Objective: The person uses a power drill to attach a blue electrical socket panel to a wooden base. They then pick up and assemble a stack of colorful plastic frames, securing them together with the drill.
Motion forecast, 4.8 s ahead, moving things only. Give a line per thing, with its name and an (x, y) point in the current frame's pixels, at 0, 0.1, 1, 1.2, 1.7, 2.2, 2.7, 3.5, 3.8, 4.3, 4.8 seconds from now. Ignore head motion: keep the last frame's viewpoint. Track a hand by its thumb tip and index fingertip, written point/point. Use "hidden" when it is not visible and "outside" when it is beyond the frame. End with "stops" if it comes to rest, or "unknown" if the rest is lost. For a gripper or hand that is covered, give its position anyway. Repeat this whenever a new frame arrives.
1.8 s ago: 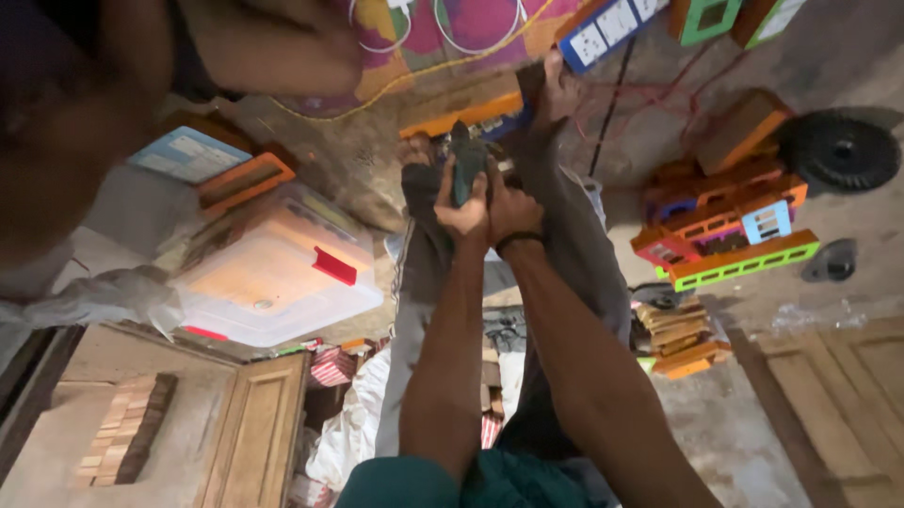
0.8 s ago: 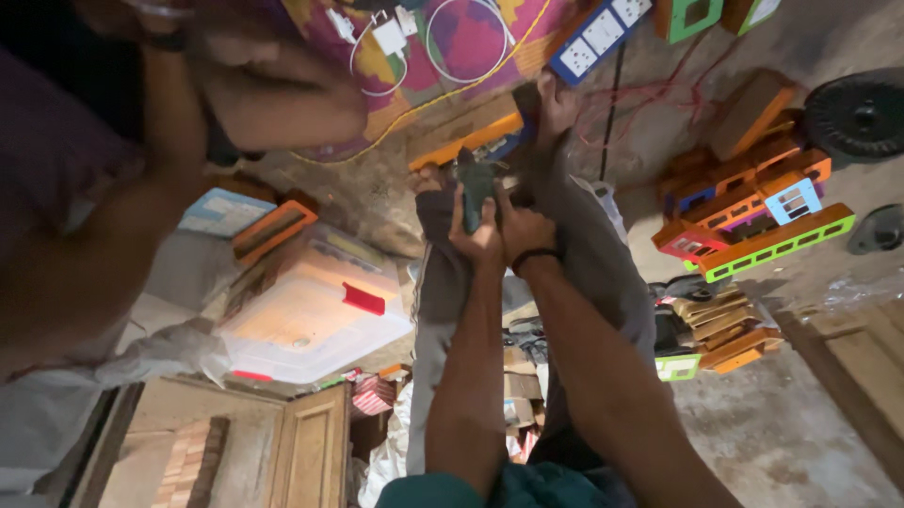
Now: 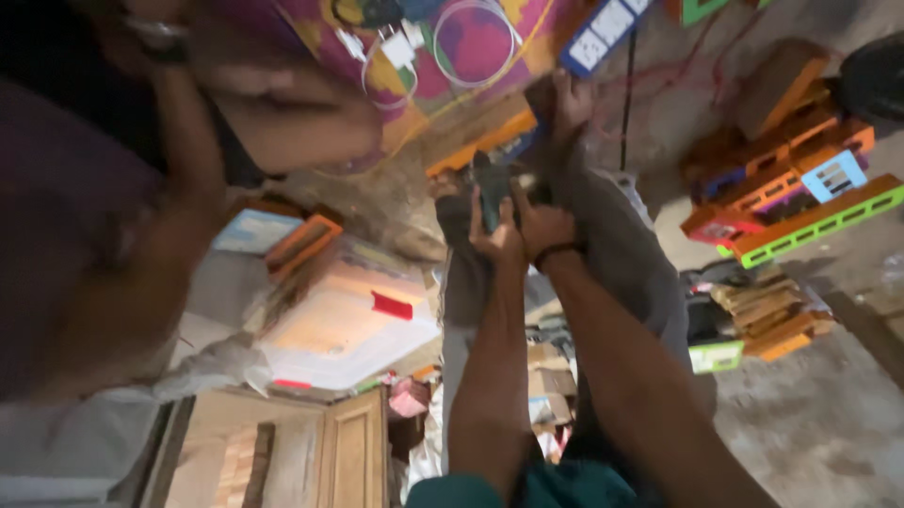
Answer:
left hand: (506, 201)/(480, 188) (505, 198)/(479, 184) (509, 196)/(484, 183) (511, 200)/(484, 185) (508, 198)/(479, 182) (506, 202)/(478, 187) (505, 197)/(476, 184) (480, 201)/(482, 191) (465, 202)/(474, 200) (469, 205)/(474, 208) (463, 206)/(476, 214)

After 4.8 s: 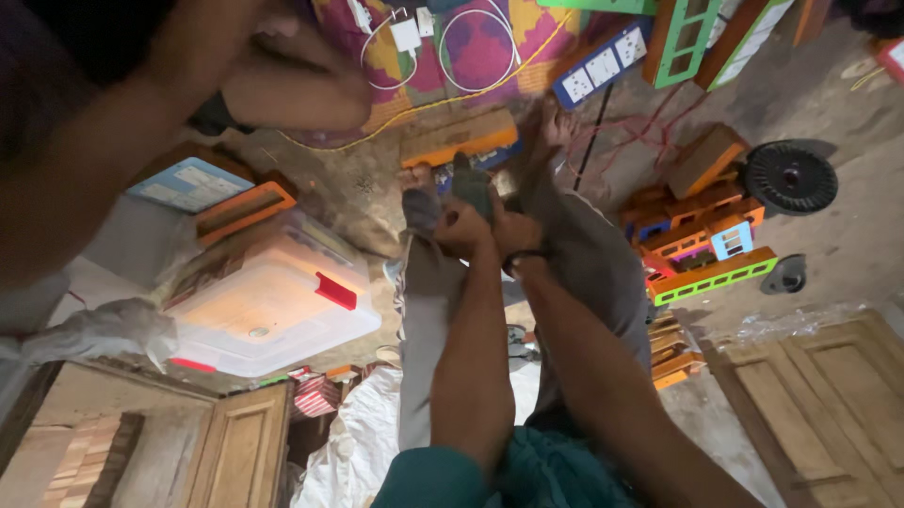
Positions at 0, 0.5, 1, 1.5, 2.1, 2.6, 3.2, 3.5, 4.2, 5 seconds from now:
teal power drill: (470, 188) (474, 189) (468, 198) (472, 200) (473, 217) (472, 214) (468, 215) (466, 213) (472, 178) (454, 204)
left hand: (450, 201)/(459, 211) (451, 206)/(462, 217) (448, 212)/(456, 222) (446, 210)/(456, 221) (471, 212)/(474, 207) (474, 191)/(474, 199) (474, 196)/(473, 198) (471, 196)/(473, 202) (461, 156)/(476, 161) (462, 188)/(456, 197)
right hand: (486, 222)/(495, 183) (493, 225)/(497, 198) (497, 225)/(491, 190) (488, 232)/(493, 191) (488, 259)/(490, 192) (488, 255)/(481, 183) (473, 254)/(476, 197) (472, 253)/(475, 197) (481, 214)/(484, 188) (450, 249)/(457, 193)

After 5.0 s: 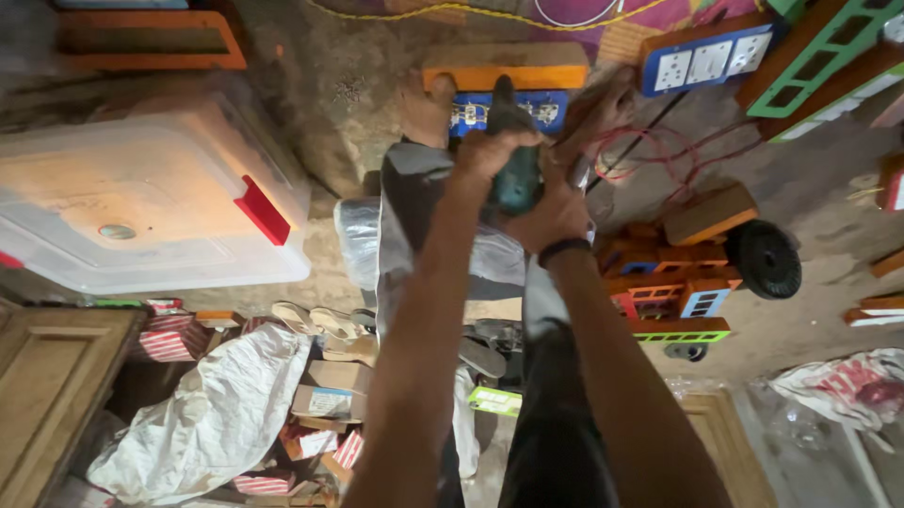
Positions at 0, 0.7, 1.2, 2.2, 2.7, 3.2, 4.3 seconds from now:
teal power drill: (514, 152) (551, 142) (513, 160) (523, 169) (521, 165) (525, 169) (555, 161)
left hand: (529, 136)/(503, 145) (548, 103)/(532, 125) (527, 120)/(529, 128) (541, 142)/(527, 143) (538, 141)/(524, 146) (536, 140)/(524, 145) (550, 126)/(515, 140)
right hand: (490, 210)/(541, 138) (559, 194)/(561, 142) (528, 207)/(551, 144) (515, 229)/(554, 137) (525, 230)/(551, 172) (528, 222)/(550, 167) (580, 212)/(577, 172)

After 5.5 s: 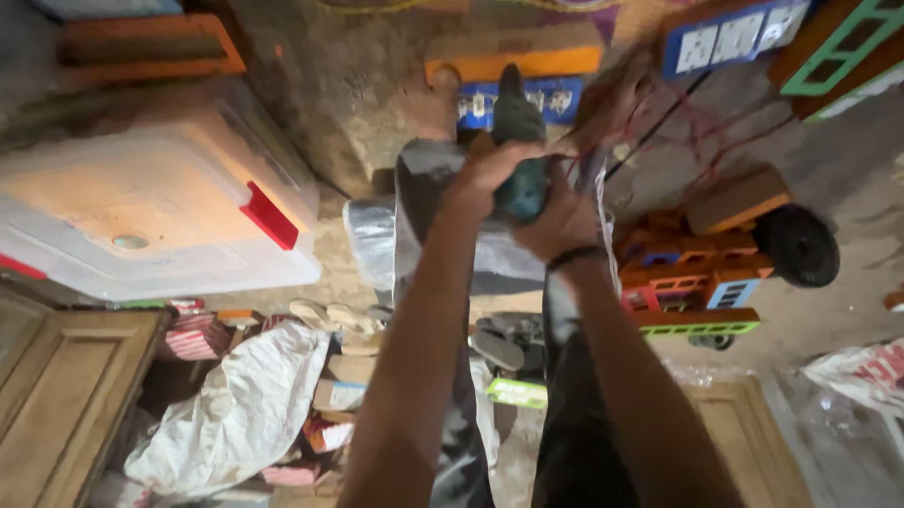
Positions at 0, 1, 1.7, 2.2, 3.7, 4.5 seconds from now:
teal power drill: (518, 152) (493, 150) (514, 146) (521, 150) (668, 72) (693, 17)
orange-sided wooden base box: (513, 54) (513, 54) (513, 54) (513, 54) (546, 55) (504, 89)
left hand: (539, 140)/(542, 138) (505, 137)/(511, 140) (526, 143)/(523, 129) (538, 146)/(531, 139) (494, 92)/(496, 45) (443, 114)/(456, 85)
right hand: (507, 209)/(546, 151) (484, 215)/(524, 170) (510, 207)/(535, 170) (497, 200)/(522, 181) (669, 137)/(687, 107) (711, 86)/(728, 24)

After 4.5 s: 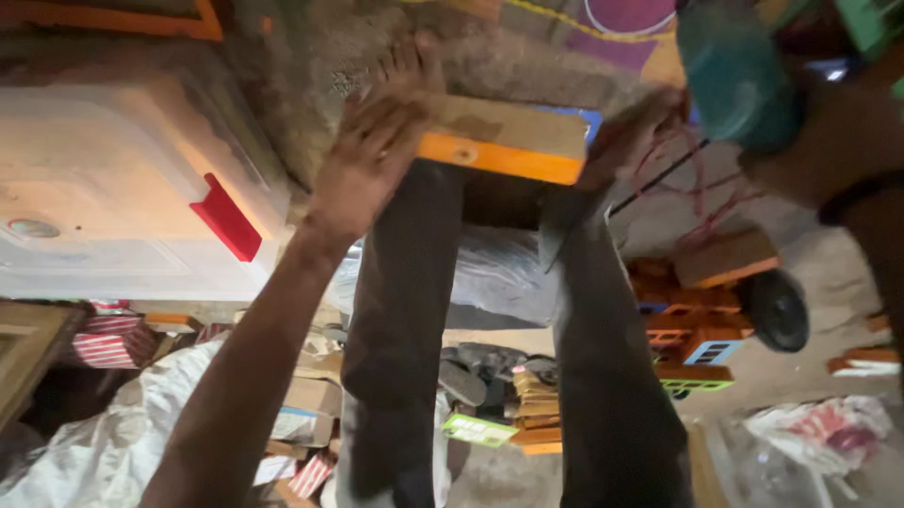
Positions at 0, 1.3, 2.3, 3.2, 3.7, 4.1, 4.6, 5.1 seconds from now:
teal power drill: (734, 78) (677, 40) (666, 78) (664, 74) (597, 129) stops
orange-sided wooden base box: (487, 138) (428, 157) (395, 141) (396, 137) (409, 129) (391, 151) (371, 133) (480, 140)
blue wired socket panel: (572, 121) (572, 121) (572, 121) (572, 121) (572, 121) (535, 129) (640, 49) (862, 14)
left hand: (409, 146)/(428, 114) (405, 165)/(408, 160) (375, 159)/(373, 144) (369, 153)/(368, 139) (377, 141)/(383, 127) (365, 158)/(363, 132) (349, 162)/(339, 135) (451, 154)/(445, 123)
right hand: (738, 162)/(768, 91) (725, 65)/(722, 54) (726, 80)/(702, 82) (683, 109)/(755, 79) (535, 171)/(525, 148) (500, 178)/(483, 175) (582, 143)/(566, 138) (793, 61)/(758, 78)

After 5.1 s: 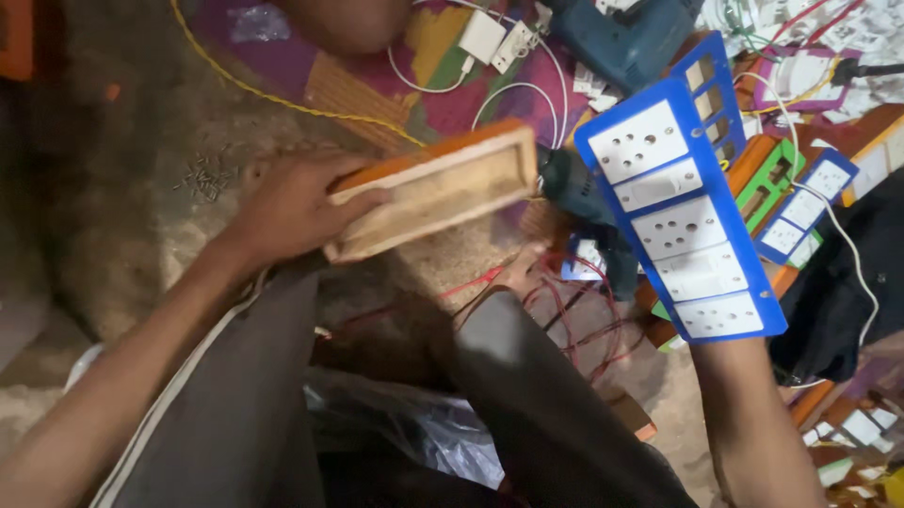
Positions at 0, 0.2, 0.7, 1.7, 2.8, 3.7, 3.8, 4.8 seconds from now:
orange-sided wooden base box: (431, 192) (463, 222) (472, 196) (472, 196) (470, 200) (464, 204) (460, 204) (474, 209)
blue wired socket panel: (679, 212) (659, 233) (512, 282) (458, 269) stops
left hand: (385, 200)/(379, 165) (434, 217)/(431, 193) (428, 294)/(492, 225) (389, 260)/(442, 222) (393, 264)/(441, 219) stops
right hand: (709, 201)/(679, 211) (665, 204)/(639, 218) (523, 242)/(508, 248) (489, 230)/(471, 215) (487, 228)/(478, 210) (484, 237)/(478, 222) (482, 234)/(478, 220) (491, 231)/(488, 220)

